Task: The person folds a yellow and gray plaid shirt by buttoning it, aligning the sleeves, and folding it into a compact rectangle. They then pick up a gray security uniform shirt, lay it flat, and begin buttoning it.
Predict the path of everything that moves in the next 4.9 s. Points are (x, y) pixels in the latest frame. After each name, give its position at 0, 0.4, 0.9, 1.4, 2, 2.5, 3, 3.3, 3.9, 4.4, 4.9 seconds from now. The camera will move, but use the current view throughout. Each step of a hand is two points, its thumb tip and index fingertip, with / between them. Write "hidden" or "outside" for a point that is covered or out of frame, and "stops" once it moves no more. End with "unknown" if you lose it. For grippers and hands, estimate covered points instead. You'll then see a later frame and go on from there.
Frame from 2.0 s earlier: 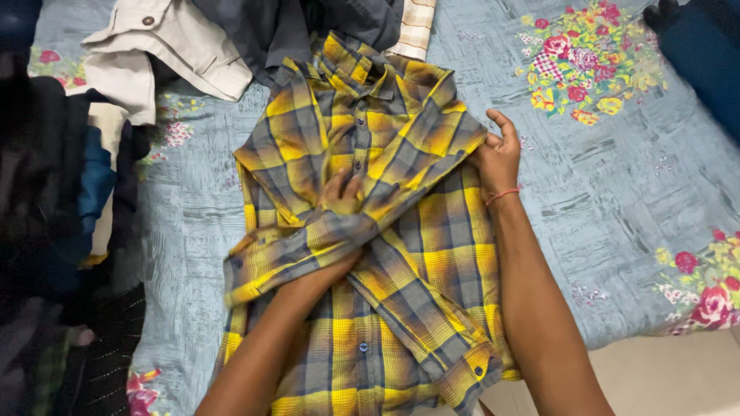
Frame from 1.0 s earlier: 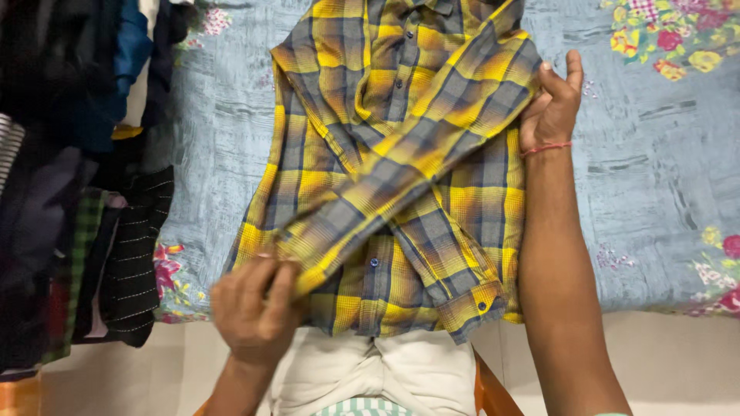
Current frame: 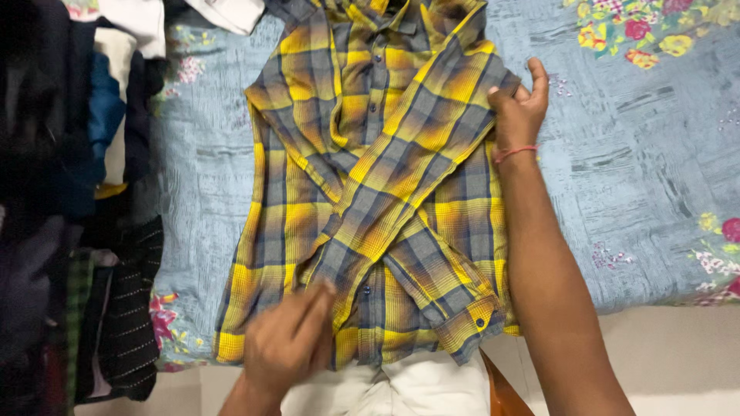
yellow and gray plaid shirt: (372, 185) (377, 186) (381, 182) (369, 191) (358, 190) (354, 190) (369, 183) (368, 181) (379, 183) (376, 180) (394, 183)
left hand: (320, 308)/(328, 285) (444, 34)/(446, 14) (457, 11)/(450, 8) (340, 78)/(332, 46) (247, 97)/(229, 74) (253, 87)/(240, 84) (248, 83)/(241, 88) (252, 88)/(238, 81) (250, 85)/(233, 72) (251, 82)/(235, 70) (249, 78)/(228, 59)
right hand: (494, 96)/(531, 65) (496, 98)/(516, 81) (490, 89)/(505, 85) (454, 96)/(465, 65) (413, 111)/(410, 84) (409, 256)/(438, 235) (476, 298)/(478, 277) (486, 300)/(488, 275) (330, 36)/(339, 16) outside outside

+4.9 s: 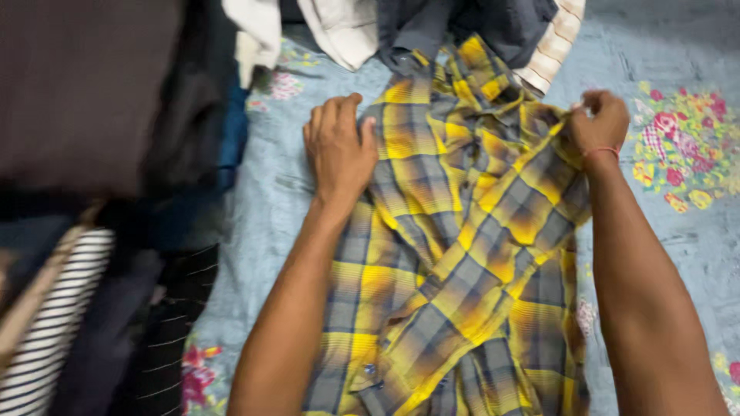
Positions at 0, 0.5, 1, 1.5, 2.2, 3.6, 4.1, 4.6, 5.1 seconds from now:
yellow and gray plaid shirt: (462, 254) (437, 249) (427, 254) (428, 246) (446, 250) (468, 241) (465, 210) (449, 251) (448, 250)
left hand: (372, 120)/(360, 96) (404, 101)/(393, 66) (415, 80)/(403, 57) (415, 86)/(398, 64) (325, 323)/(297, 274) (293, 202)/(298, 188) (355, 263)/(339, 225) (296, 338)/(282, 280) (384, 163)/(380, 135)
right hand: (573, 106)/(576, 103) (541, 148)/(557, 136) (549, 146)/(551, 137) (547, 146)/(556, 134) (561, 362)/(577, 339) (646, 270)/(641, 252) (552, 281)/(591, 255) (572, 346)/(587, 298) (540, 200)/(559, 176)

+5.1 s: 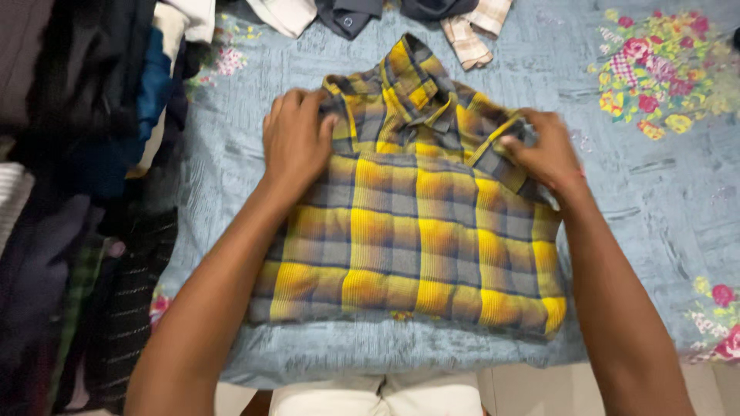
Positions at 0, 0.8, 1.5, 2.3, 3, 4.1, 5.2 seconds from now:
yellow and gray plaid shirt: (414, 202) (416, 198) (415, 249) (400, 243) (400, 246) (334, 231) (340, 245)
left hand: (332, 122)/(322, 96) (335, 114)/(322, 102) (338, 184)/(348, 158) (371, 230)/(338, 175) (442, 227)/(428, 182) (334, 290)/(320, 254) (329, 293)/(308, 247)
right hand: (503, 143)/(519, 116) (554, 156)/(559, 145) (529, 215)/(513, 193) (490, 221)/(522, 188) (507, 209)/(532, 201) (307, 160)/(324, 116) (343, 223)/(331, 178)

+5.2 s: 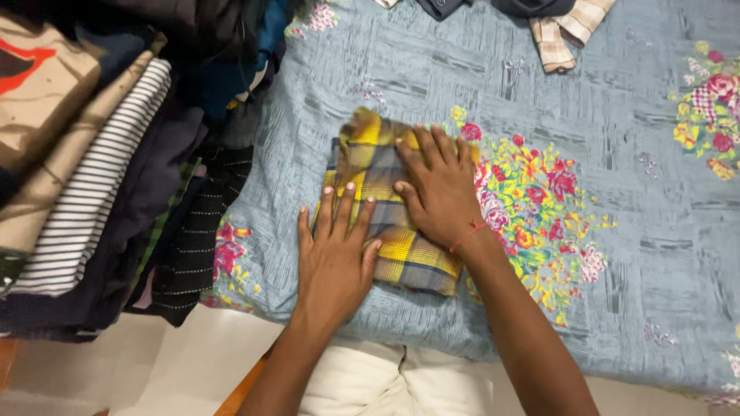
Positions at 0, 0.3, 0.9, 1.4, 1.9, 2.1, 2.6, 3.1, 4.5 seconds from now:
yellow and gray plaid shirt: (393, 206) (391, 208) (397, 192) (383, 130) (15, 101) (57, 98) (8, 120) (84, 92) (84, 92)
gray security uniform shirt: (520, 6) (520, 6) (520, 6) (520, 6) (520, 6) (520, 6) (520, 6) (520, 6) outside
left hand: (378, 243)/(369, 198) (377, 247)/(364, 198) (353, 209)/(295, 162) (198, 194)/(146, 89) unknown
right hand: (401, 185)/(400, 143) (400, 182)/(405, 142) (432, 213)/(453, 187) (449, 114)/(506, 16) (82, 191)/(110, 113) (166, 174)/(116, 83) (162, 167)/(16, 147) (410, 180)/(403, 155) (443, 25)/(452, 13)

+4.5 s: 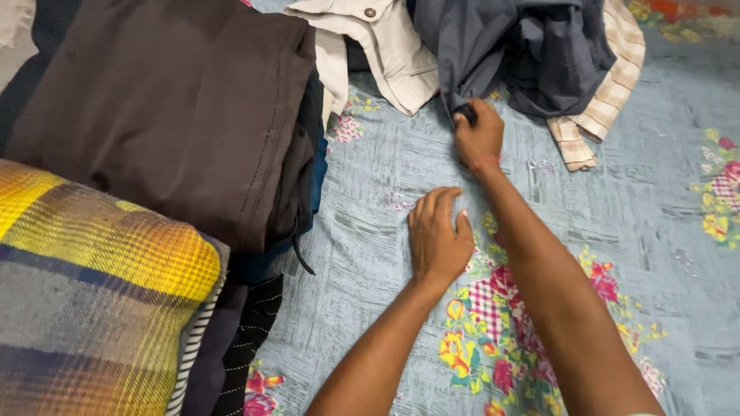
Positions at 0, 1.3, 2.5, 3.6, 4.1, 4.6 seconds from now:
gray security uniform shirt: (520, 49) (525, 214) (582, 295) (642, 336) outside outside
left hand: (462, 214)/(455, 188) (500, 337)/(492, 320) outside (236, 235)/(231, 220) outside/(466, 398) (502, 166)/(542, 121)
right hand: (459, 117)/(468, 106) (527, 242)/(541, 206) (569, 221)/(602, 193) unknown

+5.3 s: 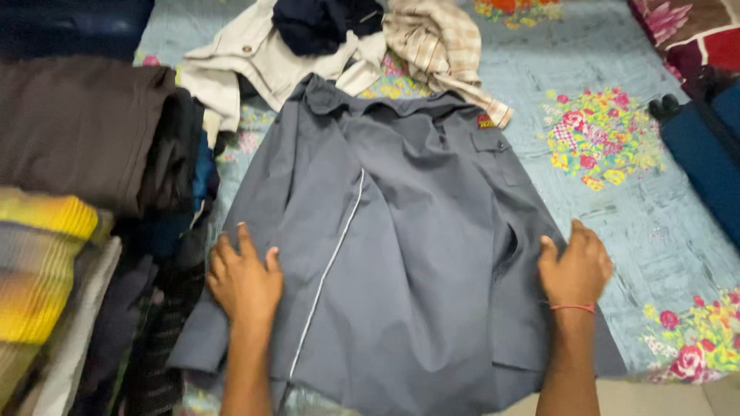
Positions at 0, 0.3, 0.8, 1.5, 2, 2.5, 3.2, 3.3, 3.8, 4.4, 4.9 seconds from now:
gray security uniform shirt: (405, 248) (394, 248) (380, 250) (399, 245) (394, 244) (395, 244) (406, 249) (413, 254) (383, 243) (398, 218) (394, 215)
left hand: (277, 249)/(241, 224) (245, 265)/(207, 264) (220, 265)/(200, 264) (237, 287)/(221, 268) (207, 289)/(197, 281) (242, 304)/(217, 288) (199, 291)/(193, 286) (260, 307)/(258, 301) (366, 302)/(367, 283) (378, 161)/(360, 143) (282, 139)/(281, 134)
right hand: (536, 241)/(567, 221) (551, 264)/(561, 266) (482, 292)/(487, 272) (628, 284)/(636, 281) (554, 297)/(567, 282) (591, 287)/(599, 287) (674, 262)/(684, 265) (664, 292)/(671, 295) (475, 281)/(469, 270) (431, 151)/(433, 144) (521, 152)/(531, 141)

